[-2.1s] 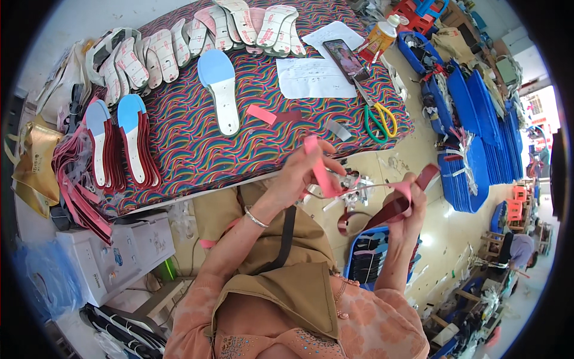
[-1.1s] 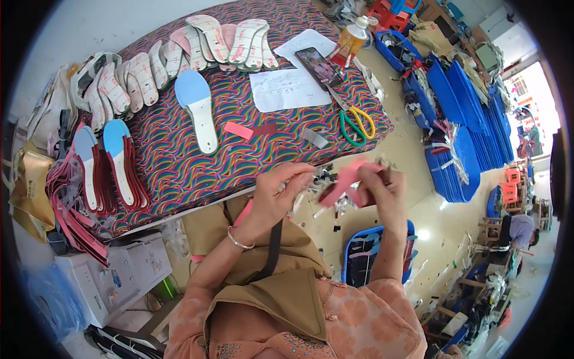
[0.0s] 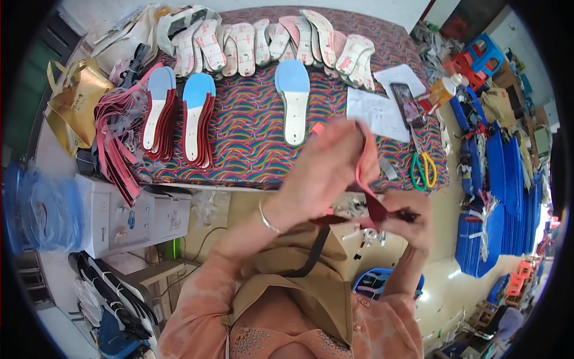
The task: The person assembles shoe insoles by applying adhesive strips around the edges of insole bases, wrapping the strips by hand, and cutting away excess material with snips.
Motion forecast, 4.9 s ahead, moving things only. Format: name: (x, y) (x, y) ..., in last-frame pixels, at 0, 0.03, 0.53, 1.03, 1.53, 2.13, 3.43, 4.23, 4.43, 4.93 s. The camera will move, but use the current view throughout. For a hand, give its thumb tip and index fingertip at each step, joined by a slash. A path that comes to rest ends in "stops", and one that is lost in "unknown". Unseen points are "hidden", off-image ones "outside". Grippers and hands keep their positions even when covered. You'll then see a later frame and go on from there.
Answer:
blue and white insole: (294, 101) (294, 101) (294, 101) (294, 101) (294, 101) (294, 101) (295, 106) (319, 96) (332, 113) (296, 99)
blue and white insole: hidden hidden hidden hidden hidden hidden hidden (322, 124) (333, 135) (316, 153)
pink and dark red adhesive strip: (370, 196) (369, 197) (404, 190) (432, 202) (474, 198) (376, 222) (338, 138) (327, 162) (330, 173) (339, 171)
pink strip: hidden hidden (245, 238) (254, 231) (254, 220) stops
small metal thread snips: (406, 215) (402, 213) (467, 181) (515, 204) (479, 212) (412, 221) (364, 121) (362, 132) (364, 152) hidden
left hand: (358, 141)/(374, 159) (356, 127)/(377, 145) (335, 199)/(334, 182) (313, 215)/(317, 213) (340, 213)/(346, 204) (390, 212)/(397, 214) (287, 81)/(284, 72) (303, 96)/(306, 95) (318, 116)/(322, 103) (284, 72)/(283, 88)
right hand: (383, 219)/(383, 210) (377, 219)/(377, 209) (447, 171)/(441, 166) (513, 184)/(511, 182) (479, 198)/(482, 188) (398, 225)/(390, 221) (349, 120)/(343, 121) (340, 134)/(344, 121) (341, 150)/(346, 139) (320, 179)/(322, 170)

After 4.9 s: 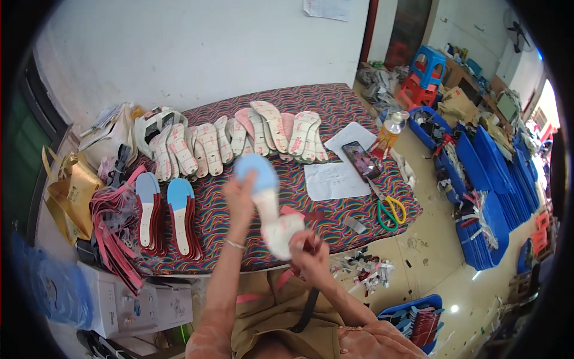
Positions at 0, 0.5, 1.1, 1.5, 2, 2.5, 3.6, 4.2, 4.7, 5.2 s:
blue and white insole: (262, 190) (221, 186) (237, 186) stops
blue and white insole: (283, 235) (366, 266) (311, 258) (270, 251) (276, 256) (271, 255) (279, 260) (271, 247) (275, 232) (259, 222)
pink and dark red adhesive strip: (305, 244) (397, 266) (337, 250) (340, 247) (316, 235) (325, 247) (303, 265) (296, 254) (299, 239) (293, 249)
small metal thread snips: hidden hidden hidden hidden (322, 217) (367, 237) (326, 239) hidden hidden hidden
left hand: (245, 172)/(248, 185) (208, 166)/(207, 164) (308, 267)/(305, 236) (278, 237)/(276, 230) (285, 246)/(288, 237) (273, 243)/(282, 239) (289, 250)/(292, 245) (275, 229)/(283, 222) (282, 230)/(292, 226) (272, 231)/(284, 231)
right hand: (291, 255)/(291, 247) (379, 281)/(375, 270) (324, 262)/(319, 258) (351, 238)/(334, 215) (320, 250)/(298, 224) (337, 233)/(336, 225) (302, 244)/(306, 250) (300, 268)/(297, 269) (299, 253)/(298, 251) (301, 273)/(302, 269)

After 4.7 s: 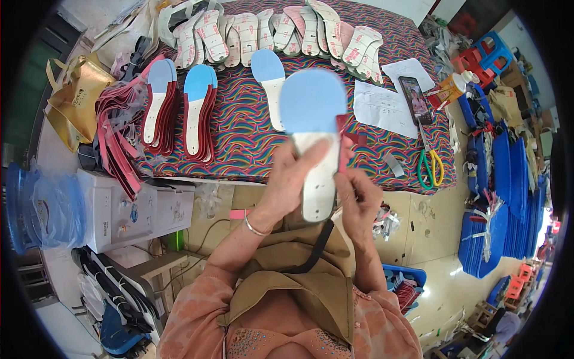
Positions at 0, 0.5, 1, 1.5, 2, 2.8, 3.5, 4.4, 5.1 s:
blue and white insole: (316, 144) (300, 125) (324, 157) (318, 161) (252, 123) (318, 186) (274, 184) (296, 197) (297, 191)
pink and dark red adhesive strip: (343, 162) (331, 171) (340, 190) (334, 180) (310, 180) (345, 186) (318, 188) (307, 169) (317, 181)
small metal thread snips: hidden hidden (368, 171) (361, 185) (367, 193) (377, 205) (375, 179) hidden (368, 189)
left hand: (327, 143)/(339, 141) (315, 140)/(328, 145) (343, 193)/(346, 186) (334, 188)/(336, 180) (270, 120)/(284, 121) (320, 216)/(322, 178) (259, 197)/(265, 184) (307, 161)/(316, 142) (284, 155)/(291, 146)
right hand: (336, 178)/(335, 176) (330, 204)/(333, 200) (341, 174)/(346, 175) (333, 185)/(341, 158) (312, 215)/(315, 200) (353, 196)/(355, 189) (348, 196)/(346, 187) (313, 186)/(310, 185) (333, 188)/(334, 174)

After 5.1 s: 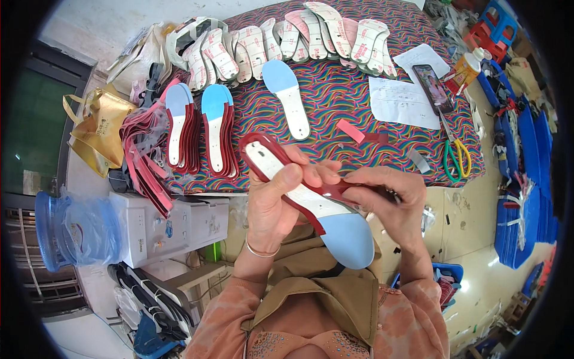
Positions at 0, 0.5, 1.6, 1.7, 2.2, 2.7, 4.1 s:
blue and white insole: (311, 203) (309, 205) (260, 162) (249, 163) (282, 172) (286, 179) (295, 183)
pink and dark red adhesive strip: (332, 190) (335, 198) (336, 185) (340, 179) (355, 130) (347, 127) (344, 123)
small metal thread snips: (386, 193) (363, 209) (382, 205) (406, 194) hidden hidden (352, 196)
left hand: (294, 169)/(301, 158) (293, 162)/(307, 157) (270, 144)/(275, 145) (248, 138)/(254, 142) (278, 145)/(283, 148) (281, 152)/(287, 157) (317, 177)/(323, 162)
right hand: (351, 194)/(350, 181) (335, 209)/(339, 205) (362, 208)/(358, 196) (385, 200)/(381, 194) (378, 133)/(379, 123) (329, 182)/(323, 172) (334, 201)/(340, 195)

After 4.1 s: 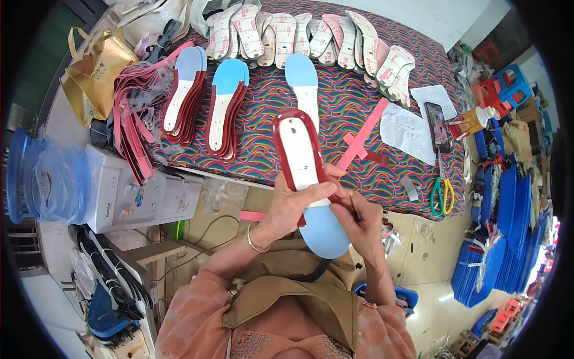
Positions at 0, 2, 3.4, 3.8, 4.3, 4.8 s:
blue and white insole: (310, 186) (326, 213) (179, 80) (179, 88) stops
pink and dark red adhesive strip: (361, 137) (361, 137) (361, 137) (361, 137) (350, 152) (315, 191)
small metal thread snips: (350, 208) (385, 163) (355, 189) (373, 173) (356, 146) (362, 226)
left hand: (329, 184)/(335, 171) (324, 182)/(366, 208) (170, 99)/(169, 92) (210, 121)/(208, 112) (317, 179)/(315, 171) (292, 156)/(292, 146)
right hand: (332, 210)/(338, 204) (370, 161)/(364, 157) (340, 183)/(336, 189) (362, 168)/(363, 161) (359, 152)/(357, 137) (346, 229)/(344, 218)

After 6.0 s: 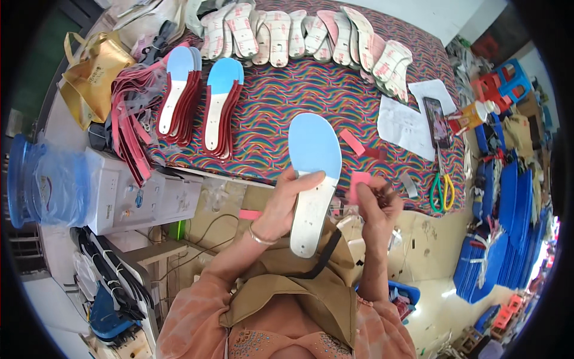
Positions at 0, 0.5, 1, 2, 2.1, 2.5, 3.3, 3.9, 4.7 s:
blue and white insole: (313, 182) (319, 197) (318, 195) (314, 177) (311, 175) (313, 172) (315, 159) (333, 181) (273, 143)
pink and dark red adhesive strip: (357, 188) (353, 196) (353, 193) (337, 191) (335, 191) (335, 194) (343, 206) (344, 211) (329, 196)
small metal thread snips: (386, 194) (377, 205) (379, 203) (360, 197) (362, 197) (368, 199) (381, 202) (368, 193) hidden
left hand: (320, 175)/(325, 165) (328, 189)/(335, 183) (326, 189)/(333, 185) (324, 167)/(329, 164) (321, 166)/(327, 160) (323, 159)/(333, 157) (334, 180)/(343, 183) (347, 211)/(351, 204) (294, 139)/(304, 143)
right hand: (363, 188)/(362, 178) (352, 195)/(352, 188) (357, 195)/(356, 188) (342, 197)/(344, 180) (339, 205)/(338, 194) (332, 213)/(328, 208) (348, 205)/(349, 191) (349, 182)/(350, 180) (323, 225)/(327, 213)

